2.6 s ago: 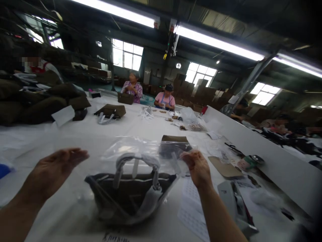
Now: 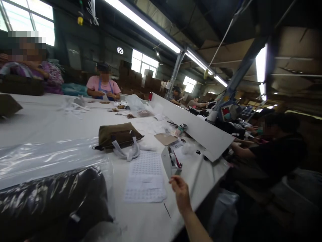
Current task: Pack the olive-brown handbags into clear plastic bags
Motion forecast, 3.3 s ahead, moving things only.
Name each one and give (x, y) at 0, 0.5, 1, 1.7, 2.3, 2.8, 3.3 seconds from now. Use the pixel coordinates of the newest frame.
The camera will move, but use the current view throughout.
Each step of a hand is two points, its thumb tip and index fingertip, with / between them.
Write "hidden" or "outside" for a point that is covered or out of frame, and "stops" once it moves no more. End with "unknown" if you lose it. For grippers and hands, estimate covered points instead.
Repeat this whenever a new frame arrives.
olive-brown handbag: hidden hidden (25, 241) outside (51, 217) (51, 217) outside
right hand: (169, 183)/(166, 183) (179, 165)/(181, 163) (170, 181)/(175, 188) unknown

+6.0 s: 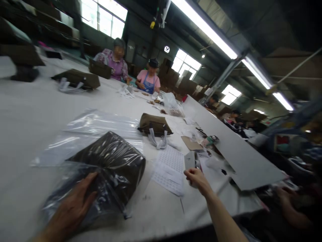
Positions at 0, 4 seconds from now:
olive-brown handbag: (154, 126) (80, 183)
right hand: (183, 174)/(186, 180) (112, 166)/(102, 136)

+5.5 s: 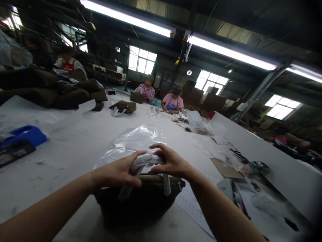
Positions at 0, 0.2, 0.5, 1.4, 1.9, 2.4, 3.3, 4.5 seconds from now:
olive-brown handbag: (138, 198) (137, 195) (139, 192) (132, 214) (138, 190) (140, 174) (143, 176) (142, 217)
right hand: (157, 172)/(152, 149) (172, 186)/(163, 160) (162, 175)/(160, 167) outside (139, 215)/(142, 192) (151, 182)/(151, 180) (168, 165)/(163, 166) (154, 213)/(156, 185)

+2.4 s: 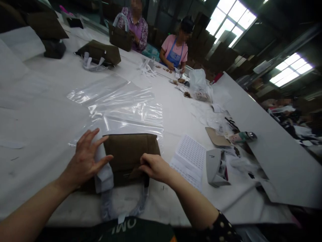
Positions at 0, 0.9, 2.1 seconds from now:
olive-brown handbag: (126, 160) (130, 163) (131, 204)
left hand: (110, 154)/(107, 139) (126, 138)/(122, 128) (129, 187)/(126, 172)
right hand: (141, 167)/(141, 164) (163, 148)/(157, 150) (145, 199)/(147, 170)

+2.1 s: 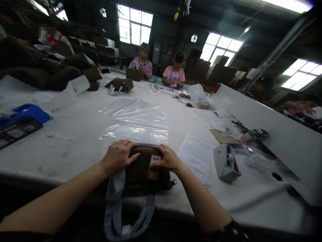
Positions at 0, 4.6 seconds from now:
olive-brown handbag: (141, 168) (146, 139)
left hand: (139, 153)/(137, 145) (129, 128)/(133, 130)
right hand: (151, 166)/(152, 146) (175, 129)/(170, 128)

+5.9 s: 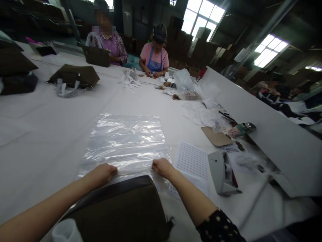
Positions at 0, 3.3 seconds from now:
olive-brown handbag: (116, 215) outside
clear plastic bag: (127, 149) outside
left hand: (116, 175)/(113, 178) outside
right hand: (153, 168)/(153, 168) outside

